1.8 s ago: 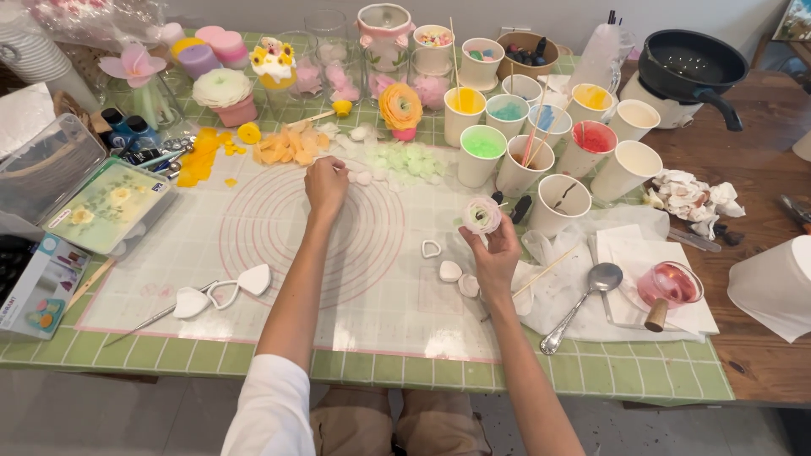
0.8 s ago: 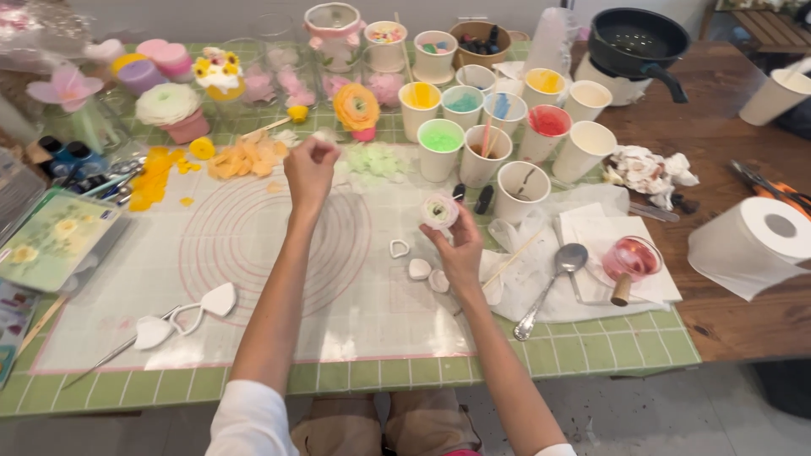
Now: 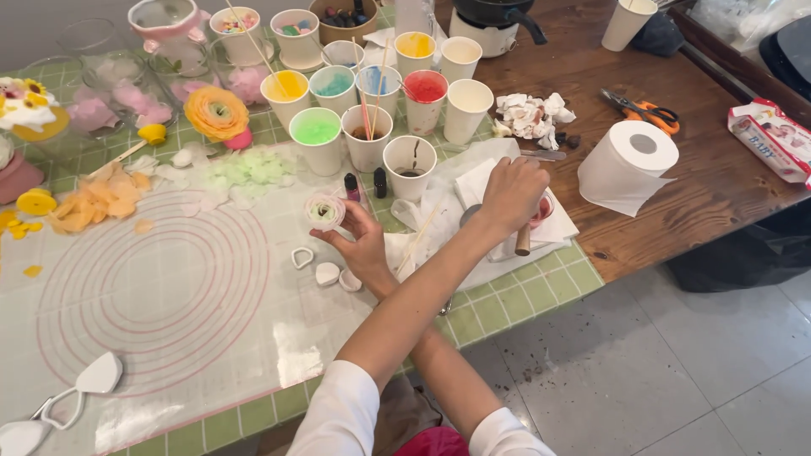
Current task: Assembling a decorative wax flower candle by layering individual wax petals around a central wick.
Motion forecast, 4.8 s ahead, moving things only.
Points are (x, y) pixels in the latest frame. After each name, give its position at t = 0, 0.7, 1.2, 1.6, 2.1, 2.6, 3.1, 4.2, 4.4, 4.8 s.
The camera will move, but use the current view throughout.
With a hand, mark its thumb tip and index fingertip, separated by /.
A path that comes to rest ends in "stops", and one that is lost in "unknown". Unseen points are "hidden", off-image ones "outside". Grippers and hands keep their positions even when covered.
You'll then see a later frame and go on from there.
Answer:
pale pink wax flower with green center: (324, 212) (332, 213) (335, 216) (329, 225) (329, 227) (328, 229) (327, 230) (329, 228) stops
thin pale pink wax petal: hidden hidden (299, 138) (317, 203) (321, 209) (323, 212) (321, 211) (322, 210) (320, 208) hidden
left hand: (532, 189)/(533, 192) (534, 186)/(532, 189) (301, 133)/(298, 130) (300, 195)/(303, 193) (309, 208)/(312, 201) (310, 209)/(313, 201) (307, 211)/(311, 203) (306, 210)/(313, 200) (303, 207)/(311, 198) (273, 188)/(279, 180)
right hand: (319, 233)/(325, 206) (324, 234)/(338, 194) (326, 239)/(337, 194) (318, 248)/(329, 196) (320, 246)/(322, 208) (320, 245)/(322, 211) stops

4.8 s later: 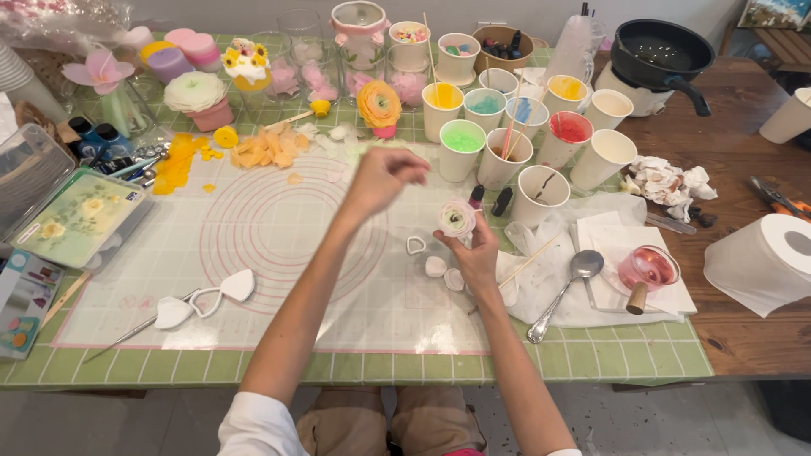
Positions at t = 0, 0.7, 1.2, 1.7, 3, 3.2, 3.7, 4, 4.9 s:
pale pink wax flower with green center: (456, 218) (466, 212) (463, 211) (450, 216) (459, 211) (471, 214) (477, 217) stops
thin pale pink wax petal: hidden hidden (343, 180) (439, 131) (656, 221) (693, 236) (486, 157) (482, 197) (485, 205)
left hand: (420, 173)/(426, 168) (332, 167)/(336, 161) (343, 181)/(335, 176) (436, 127)/(435, 122) (665, 245)/(660, 250) (680, 234)/(682, 231) (480, 147)/(477, 144) (469, 188)/(470, 184) (473, 200)/(477, 194)
right hand: (438, 235)/(450, 210) (446, 224)/(460, 203) (444, 224)/(451, 206) (439, 229)/(455, 207) (446, 230)/(456, 210) (453, 230)/(471, 203) (463, 231)/(483, 201) (459, 236)/(480, 198) (457, 236)/(470, 210)

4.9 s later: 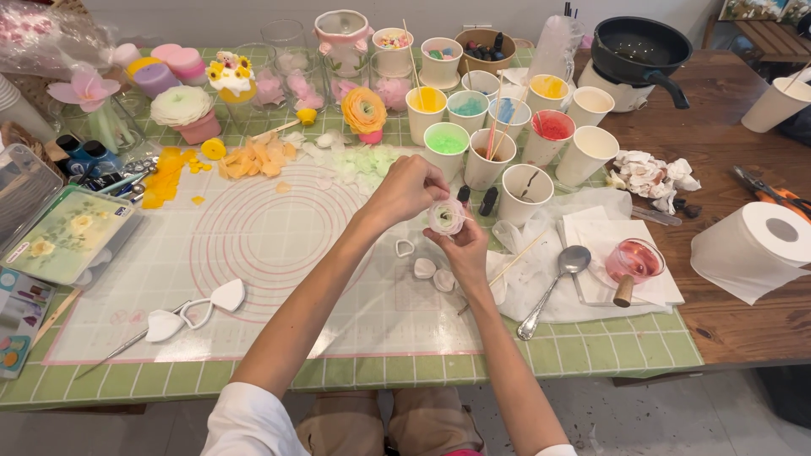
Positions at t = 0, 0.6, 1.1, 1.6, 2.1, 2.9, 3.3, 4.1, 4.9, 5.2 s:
thin pale pink wax petal: hidden hidden hidden hidden hidden hidden hidden hidden (522, 156) (642, 227)
left hand: (441, 195)/(444, 189) (439, 194)/(441, 190) (439, 196)/(441, 192) (434, 205)/(437, 197) (429, 205)/(436, 200) (424, 203)/(435, 203) (425, 204)/(437, 204) (319, 180)/(314, 176) (521, 157)/(519, 146) (638, 226)/(638, 220)

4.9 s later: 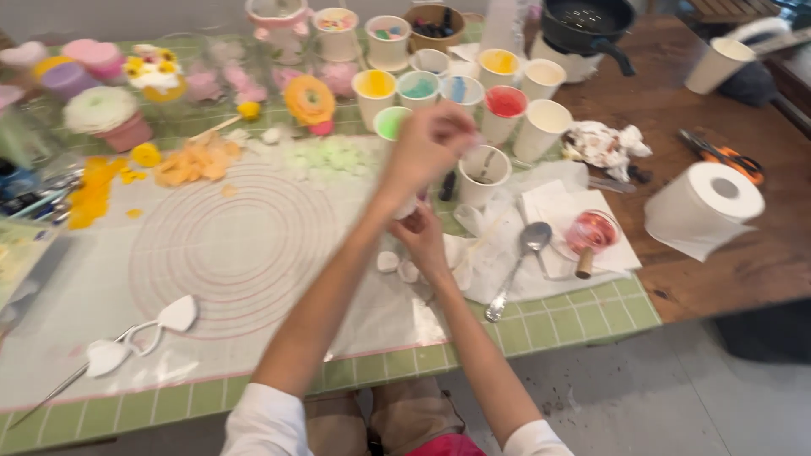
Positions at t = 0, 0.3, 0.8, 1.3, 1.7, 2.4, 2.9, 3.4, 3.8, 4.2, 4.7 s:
pale pink wax flower with green center: (407, 206) (399, 200) (395, 200) (403, 209) (403, 210) (403, 214) stops
thin pale pink wax petal: (471, 141) (597, 202) (605, 207) (614, 213) (406, 130) (401, 194) stops
left hand: (470, 141)/(467, 130) (593, 201)/(592, 195) (589, 216)/(590, 216) (601, 211)/(600, 208) (401, 126)/(399, 121) (388, 193)/(392, 188) (384, 195)/(390, 188) (388, 197)/(391, 191) (387, 201)/(389, 195) (386, 197)/(391, 191) (386, 194)/(390, 188)
right hand: (389, 222)/(395, 201) (384, 218)/(392, 194) (380, 218)/(388, 196) (388, 227)/(406, 197) (390, 228)/(409, 198) (383, 233)/(408, 189) (384, 234)/(399, 198) (379, 238)/(393, 203) (378, 239)/(393, 205) (381, 235)/(393, 202) (383, 233)/(392, 202)

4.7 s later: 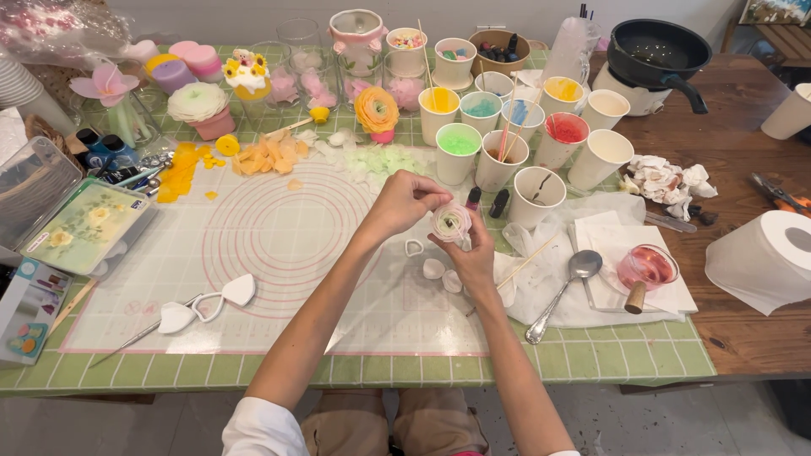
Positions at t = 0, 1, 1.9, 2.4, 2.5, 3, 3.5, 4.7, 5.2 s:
pale pink wax flower with green center: (450, 222) (451, 222) (465, 198) (448, 202) (451, 204) (452, 202) (459, 198) (466, 194) (457, 195)
thin pale pink wax petal: hidden hidden hidden hidden hidden hidden hidden (372, 125) (638, 194)
left hand: (443, 202)/(447, 196) (444, 201)/(448, 197) (464, 228)/(458, 178) (444, 222)/(435, 185) (445, 224)/(438, 190) (449, 223)/(441, 185) (455, 223)/(440, 181) (363, 121)/(364, 113) (637, 189)/(634, 182)
right hand: (434, 238)/(447, 209) (436, 235)/(449, 208) (453, 209)/(468, 187) (438, 220)/(458, 191) (439, 221)/(459, 192) (442, 218)/(460, 192) (445, 215)/(466, 188) (447, 208)/(466, 186) (439, 209)/(460, 191)

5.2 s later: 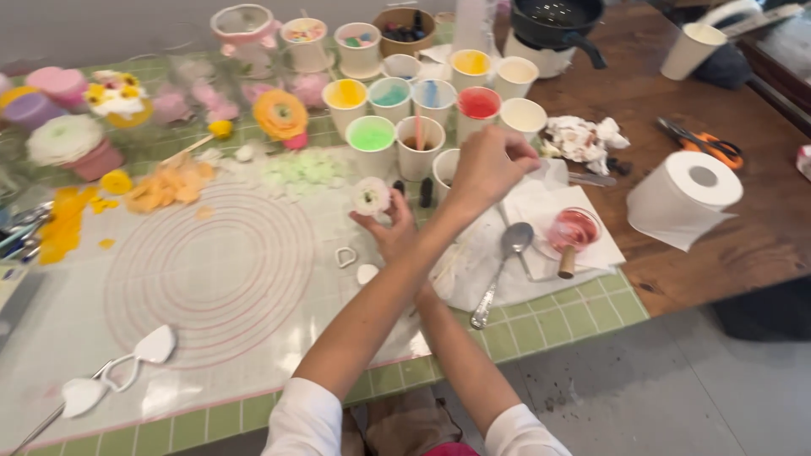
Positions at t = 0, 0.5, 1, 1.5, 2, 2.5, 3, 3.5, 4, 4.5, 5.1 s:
thin pale pink wax petal: (537, 170) (563, 190) (585, 208) (438, 115) (367, 181) (367, 184) (370, 189) (371, 191) hidden hidden hidden
left hand: (536, 165)/(532, 158) (579, 217)/(572, 212) (581, 207)/(579, 207) (433, 111)/(433, 106) (359, 177)/(359, 170) (359, 182)/(360, 174) (359, 187)/(360, 181) (358, 190)/(360, 183) (346, 185)/(353, 168) (389, 229)/(374, 184) (378, 233)/(369, 186)
right hand: (353, 215)/(372, 191) (356, 214)/(374, 186) (358, 215)/(377, 185) (363, 216)/(382, 184) (359, 221)/(375, 180) (356, 223)/(370, 188) (353, 228)/(368, 193) (350, 231)/(364, 193) (358, 225)/(376, 190) (374, 219)/(390, 184) (369, 230)/(381, 184)

